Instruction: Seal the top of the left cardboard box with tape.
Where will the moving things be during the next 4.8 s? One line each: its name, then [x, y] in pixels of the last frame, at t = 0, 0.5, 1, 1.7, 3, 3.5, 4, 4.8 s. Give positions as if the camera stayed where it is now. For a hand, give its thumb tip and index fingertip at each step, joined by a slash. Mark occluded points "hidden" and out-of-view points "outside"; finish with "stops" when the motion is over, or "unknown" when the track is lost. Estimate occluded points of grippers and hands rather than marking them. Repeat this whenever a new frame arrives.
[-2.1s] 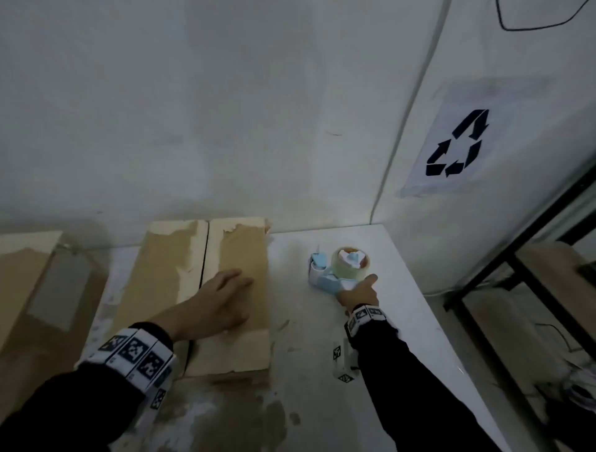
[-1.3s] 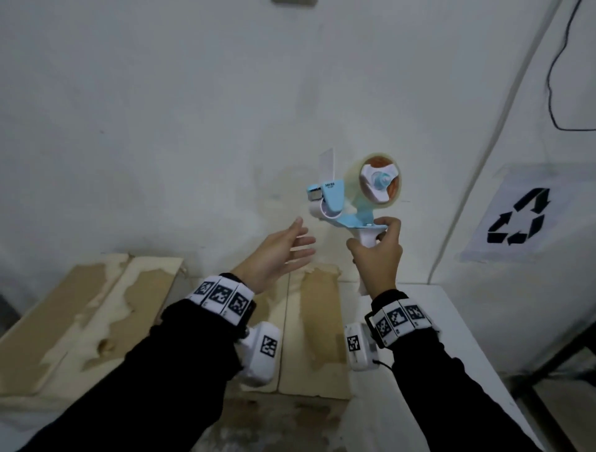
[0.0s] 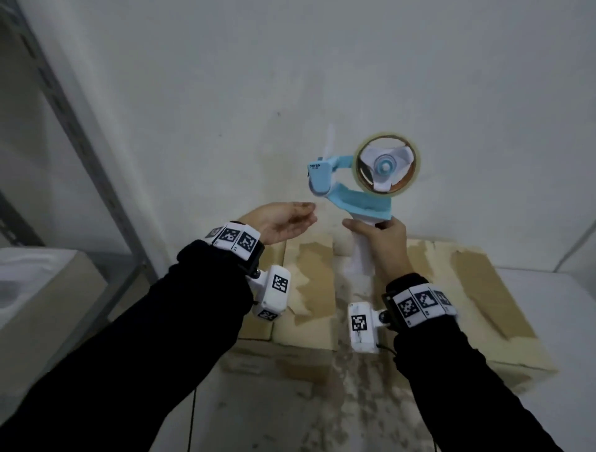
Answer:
blue and white tape dispenser: [363, 186] [322, 198] [300, 195] [304, 216] [298, 223] [299, 230] [299, 230] [290, 233]
left hand: [310, 207]/[315, 205] [280, 220]/[283, 219] [273, 213]/[271, 210] [287, 228]/[288, 224] [283, 232]/[287, 231] [287, 237]/[288, 236] [274, 245]/[289, 238] [277, 253]/[290, 239]
right hand: [346, 222]/[355, 213] [314, 239]/[324, 225] [291, 233]/[295, 231] [291, 245]/[290, 246] [283, 252]/[283, 249] [282, 257]/[280, 257] [282, 257]/[279, 258] [276, 267]/[275, 266]

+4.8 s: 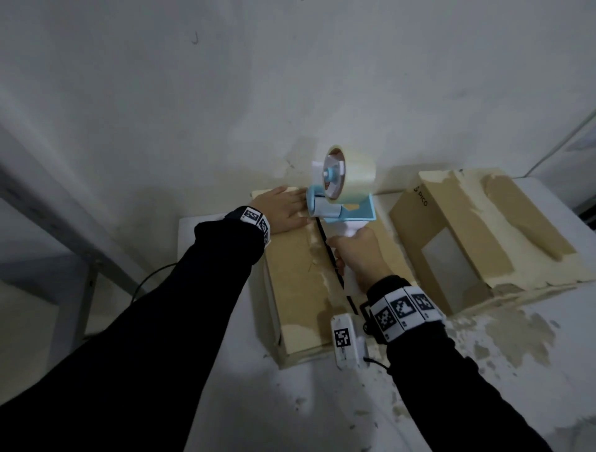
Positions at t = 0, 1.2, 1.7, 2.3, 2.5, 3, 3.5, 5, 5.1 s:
blue and white tape dispenser: [343, 194] [352, 219] [348, 237] [379, 274] [379, 270] [380, 277] [380, 273] [394, 330] [391, 329]
left hand: [310, 218]/[317, 195] [318, 246]/[327, 225] [313, 243]/[326, 230] [321, 251]/[332, 222] [348, 317]/[349, 274] [357, 350]/[352, 290] [359, 356]/[356, 276] [352, 345]/[356, 273] [348, 348]/[355, 274]
right hand: [331, 240]/[334, 241] [343, 276]/[349, 280] [346, 303]/[346, 295] [379, 360]/[388, 368] [374, 357]/[385, 366] [383, 373]/[391, 380] [375, 363]/[386, 372] [417, 444]/[421, 448] [419, 447]/[423, 451]

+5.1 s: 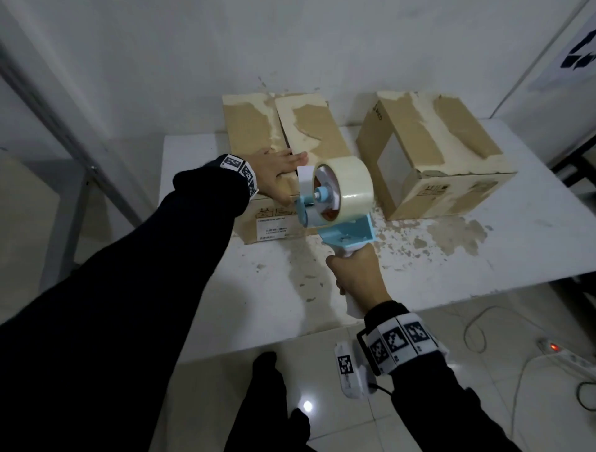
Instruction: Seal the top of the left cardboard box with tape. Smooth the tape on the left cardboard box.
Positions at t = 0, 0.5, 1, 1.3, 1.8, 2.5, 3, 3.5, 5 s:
blue and white tape dispenser: [337, 210] [328, 218] [406, 214] [422, 256] [399, 247] [391, 245] stops
left hand: [292, 205]/[305, 156] [294, 211]/[305, 157] [291, 208]/[305, 157] [290, 207]/[306, 157] [295, 208]/[305, 151] [290, 142]/[291, 134] [257, 101]/[244, 85] [265, 97]/[252, 92] [274, 129]/[280, 115]
right hand: [337, 261]/[337, 258] [344, 266]/[345, 260] [380, 257]/[386, 252] [379, 266]/[383, 267] [359, 228]/[349, 248] [351, 148]/[354, 149] [273, 81]/[271, 78] [261, 88]/[265, 97] [260, 88]/[268, 87]

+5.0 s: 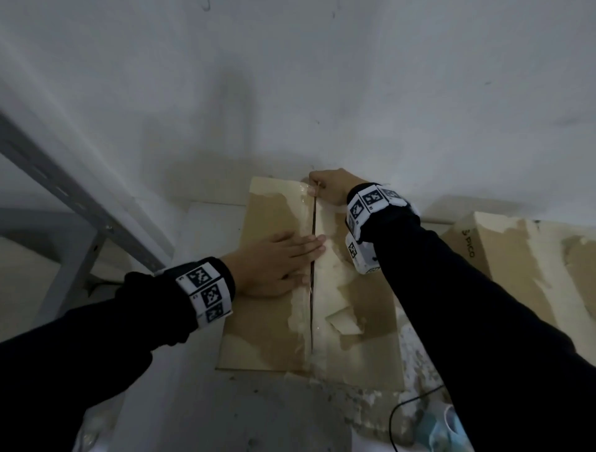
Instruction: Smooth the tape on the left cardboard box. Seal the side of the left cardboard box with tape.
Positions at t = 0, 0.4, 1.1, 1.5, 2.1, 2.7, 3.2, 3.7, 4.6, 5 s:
left hand: [311, 275]/[327, 240] [319, 337]/[335, 288] [300, 247]/[307, 233] [301, 253]/[312, 238] [306, 296]/[316, 257] [311, 311]/[332, 277] [312, 290]/[300, 236] [326, 303]/[292, 240] [326, 307]/[293, 242] [364, 362]/[354, 315]
right hand: [310, 186]/[320, 187] [313, 189]/[317, 189] [307, 281]/[309, 246] [280, 394]/[301, 305] [283, 375]/[283, 337] [309, 368]/[292, 342] [296, 374]/[327, 331] [298, 371]/[319, 333] [308, 365]/[292, 347] [369, 424]/[371, 384]

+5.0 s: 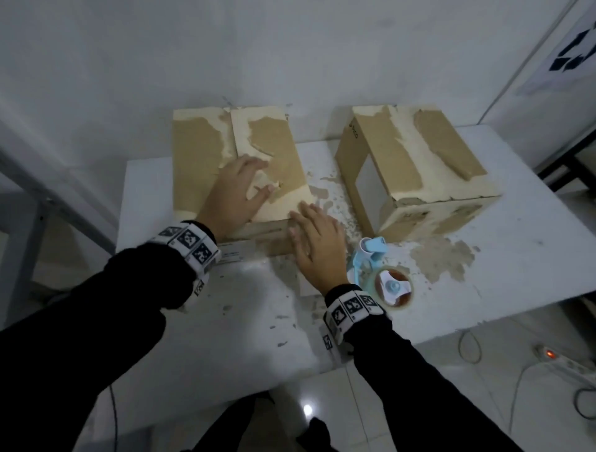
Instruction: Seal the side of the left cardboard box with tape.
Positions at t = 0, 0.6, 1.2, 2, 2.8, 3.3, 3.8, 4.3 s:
blue and white tape dispenser: [377, 275] [375, 276] [412, 234] [362, 70] [253, 62] [242, 50] [239, 56] [265, 47]
left hand: [273, 182]/[266, 166] [327, 292]/[321, 272] [375, 288]/[360, 275] [259, 56]/[298, 107] [196, 89]/[202, 91] [197, 85]/[197, 87] [189, 75]/[199, 80] [166, 78]/[161, 81]
right hand: [292, 230]/[291, 213] [378, 299]/[383, 312] [374, 271]/[382, 297] [334, 148]/[336, 135] [260, 117]/[260, 104] [271, 86]/[274, 79] [255, 87]/[256, 79] [289, 75]/[301, 76]

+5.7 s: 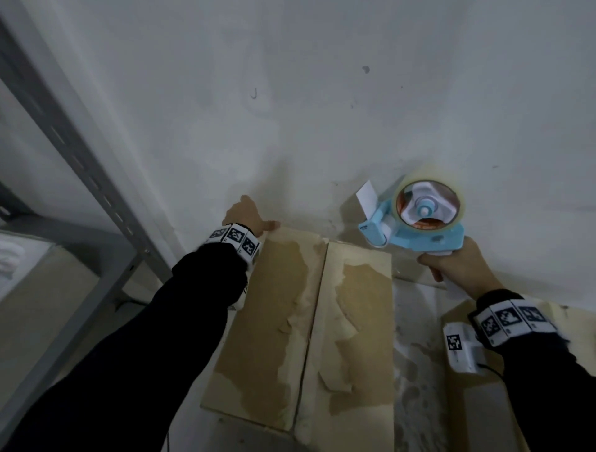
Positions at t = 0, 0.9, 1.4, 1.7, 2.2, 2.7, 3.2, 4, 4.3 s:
blue and white tape dispenser: [414, 224] [411, 228] [404, 240] [418, 239] [420, 252] [449, 271] [449, 290] [480, 303] [436, 353]
cardboard box with torn top: [310, 336] [310, 336] [292, 343] [293, 345] [290, 342] [288, 338] [286, 335] [284, 345] [264, 359]
left hand: [282, 224]/[251, 220] [331, 245]/[329, 235] [334, 259]/[334, 244] [362, 273]/[363, 243] [382, 300]/[373, 261] [382, 301]/[377, 262] [383, 303]/[378, 262] [364, 297]/[342, 252] [341, 309]/[325, 258]
right hand: [425, 260]/[440, 272] [424, 264]/[438, 275] [428, 275]/[442, 280] [424, 279]/[442, 293] [428, 290]/[446, 305] [477, 318]/[489, 327] [482, 327]/[482, 323] [495, 362]/[499, 353] [420, 392]/[432, 410]

